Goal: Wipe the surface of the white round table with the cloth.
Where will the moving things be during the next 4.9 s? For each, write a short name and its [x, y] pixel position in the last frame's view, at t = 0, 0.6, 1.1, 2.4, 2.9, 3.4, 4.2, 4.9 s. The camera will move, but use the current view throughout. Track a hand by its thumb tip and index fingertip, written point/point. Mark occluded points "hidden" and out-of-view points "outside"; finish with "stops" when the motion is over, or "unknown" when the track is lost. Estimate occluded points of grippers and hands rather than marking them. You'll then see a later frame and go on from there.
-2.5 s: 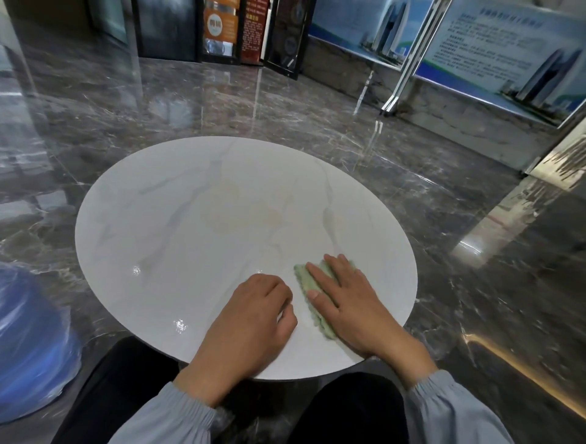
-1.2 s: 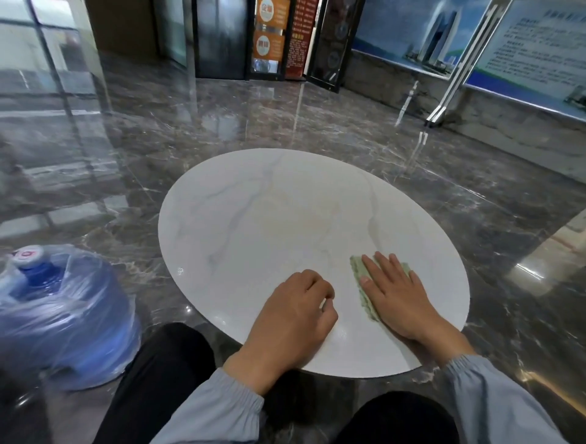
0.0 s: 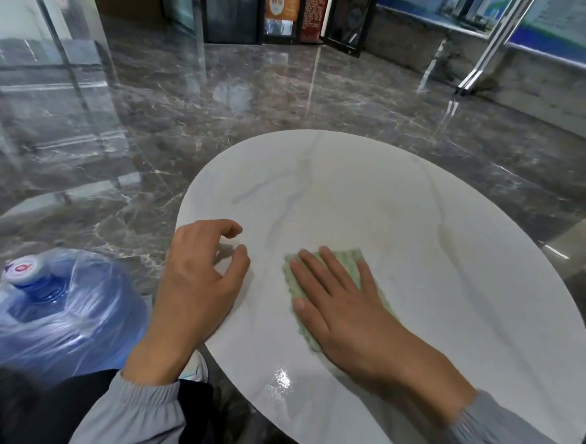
green cleaning cloth: [335, 295] [338, 320] [305, 306] [215, 197] [273, 336] [251, 254] [319, 254] [307, 282]
left hand: [237, 248]/[238, 235] [238, 254]/[242, 249] [227, 249]/[227, 237] [135, 222]/[143, 200] [128, 230]/[154, 213] [148, 227]/[171, 206] [244, 260]/[249, 262] [250, 265]/[251, 272]
right hand: [299, 292]/[293, 251] [308, 325]/[293, 279] [275, 313]/[262, 270] [188, 198]/[179, 183] [239, 365]/[220, 323] [220, 257]/[210, 227] [292, 256]/[286, 225] [272, 288]/[262, 250]

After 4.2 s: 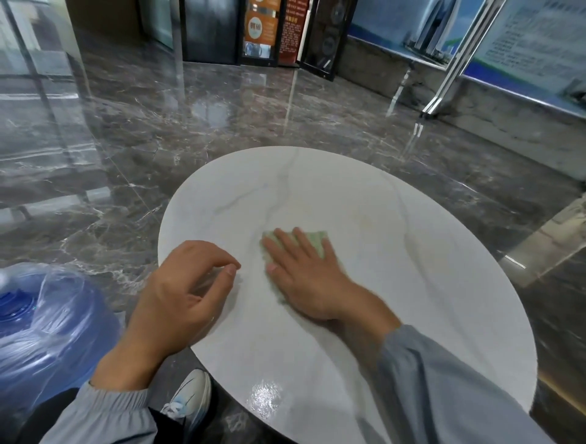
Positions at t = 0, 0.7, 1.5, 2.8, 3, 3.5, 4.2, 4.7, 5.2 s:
green cleaning cloth: [298, 261] [287, 286] [354, 334] [276, 288] [336, 323] [268, 275] [243, 253] [280, 266] [218, 232]
left hand: [228, 265]/[233, 267] [233, 270]/[234, 277] [232, 271]/[237, 279] [216, 256]/[221, 244] [217, 258]/[221, 248] [217, 249]/[221, 243] [186, 237]/[203, 228] [163, 233]/[183, 216] [160, 233]/[173, 211]
right hand: [273, 263]/[267, 234] [255, 292]/[244, 257] [333, 343]/[315, 302] [243, 294]/[234, 256] [311, 331]/[296, 289] [239, 281]/[231, 247] [212, 257]/[206, 227] [261, 272]/[250, 242] [187, 237]/[184, 209]

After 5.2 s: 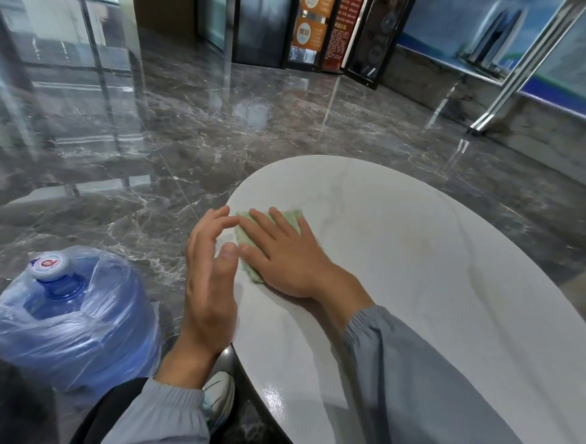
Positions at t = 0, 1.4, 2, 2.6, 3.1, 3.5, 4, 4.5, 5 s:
green cleaning cloth: [272, 243] [269, 291] [263, 310] outside [324, 359] outside [433, 343] [436, 308] [442, 295]
left hand: [226, 242]/[239, 219] [179, 241]/[197, 230] [176, 253]/[204, 238] [234, 265]/[232, 243] [260, 286]/[262, 266] [265, 290]/[269, 276] [347, 352]/[341, 341] [336, 347]/[329, 346] [335, 348]/[328, 348]
right hand: [243, 244]/[240, 214] [235, 298]/[225, 257] [225, 314]/[215, 271] outside/[314, 396] [290, 364]/[278, 309] outside/[382, 421] [404, 336]/[400, 297] [406, 297]/[405, 267] [414, 282]/[416, 258]

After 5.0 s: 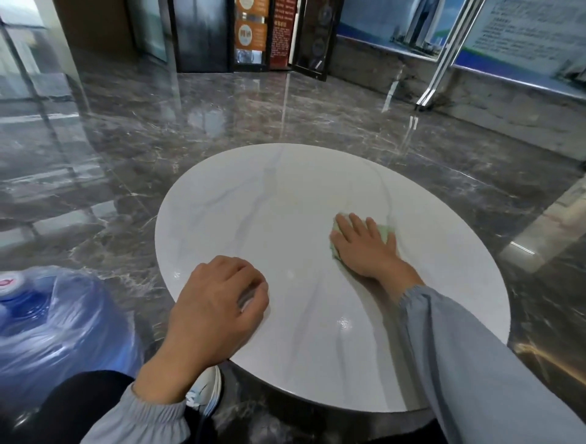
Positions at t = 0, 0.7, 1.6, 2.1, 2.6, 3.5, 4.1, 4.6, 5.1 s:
green cleaning cloth: [362, 240] [298, 256] [337, 268] [380, 322] [346, 372] [429, 310] [443, 291] [478, 290] [449, 357]
left hand: [259, 286]/[257, 290] [262, 283]/[258, 288] [262, 282]/[258, 287] [259, 284]/[256, 288] [256, 285]/[255, 289] [360, 339]/[350, 320] stops
right hand: [336, 233]/[340, 215] [273, 256]/[268, 229] [310, 266]/[309, 239] [352, 316]/[346, 278] [314, 380]/[303, 325] [396, 304]/[389, 269] [416, 286]/[411, 257] [453, 283]/[448, 259] [426, 360]/[408, 311]

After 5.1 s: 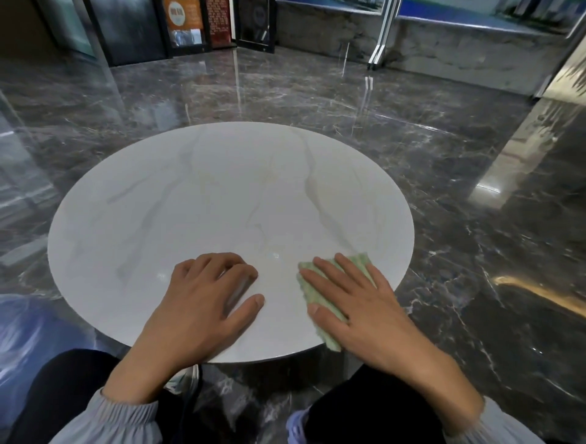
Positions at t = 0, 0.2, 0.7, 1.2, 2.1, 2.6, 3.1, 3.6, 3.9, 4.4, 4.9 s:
green cleaning cloth: [339, 297] [382, 249] [341, 284] [312, 253] [300, 257] [321, 178] [296, 251] [285, 197] [255, 217] [286, 210] [362, 194]
left hand: [257, 297]/[253, 283] [256, 299]/[252, 283] [250, 296]/[250, 285] [248, 293]/[250, 283] [240, 289]/[238, 282] [242, 290]/[240, 282] [241, 291]/[239, 283] [240, 286]/[239, 280] stops
right hand: [315, 303]/[305, 264] [355, 244]/[354, 220] [319, 288]/[309, 252] [286, 253]/[281, 224] [284, 271]/[277, 239] [301, 183]/[305, 169] [278, 266]/[270, 234] [259, 206]/[266, 185] [237, 230]/[233, 204] [260, 222]/[261, 197] [342, 201]/[346, 183]

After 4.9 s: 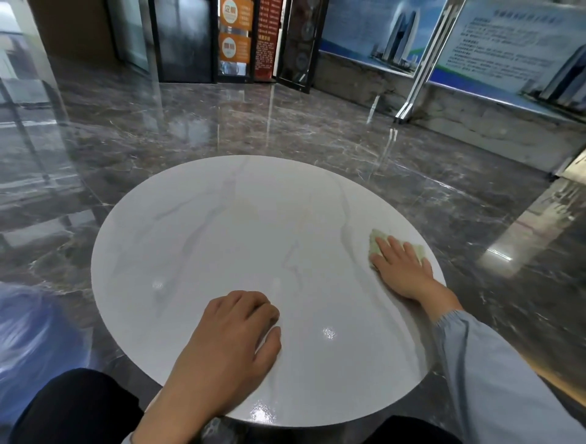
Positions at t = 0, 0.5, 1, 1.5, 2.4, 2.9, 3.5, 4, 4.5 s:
green cleaning cloth: [397, 254] [299, 255] [280, 255] [362, 252] [389, 245] [407, 294] [378, 209] [389, 246] [372, 200]
left hand: [271, 332]/[271, 329] [272, 334]/[272, 330] [273, 332]/[272, 330] [271, 332]/[271, 330] [272, 340]/[274, 326] [326, 299]/[324, 279] [329, 292]/[329, 274] stops
right hand: [377, 257]/[381, 238] [283, 264]/[281, 239] [262, 267]/[256, 242] [340, 255]/[342, 235] [364, 248]/[368, 231] [383, 302]/[382, 274] [359, 213]/[361, 201] [370, 252]/[370, 233] [352, 201]/[355, 192]

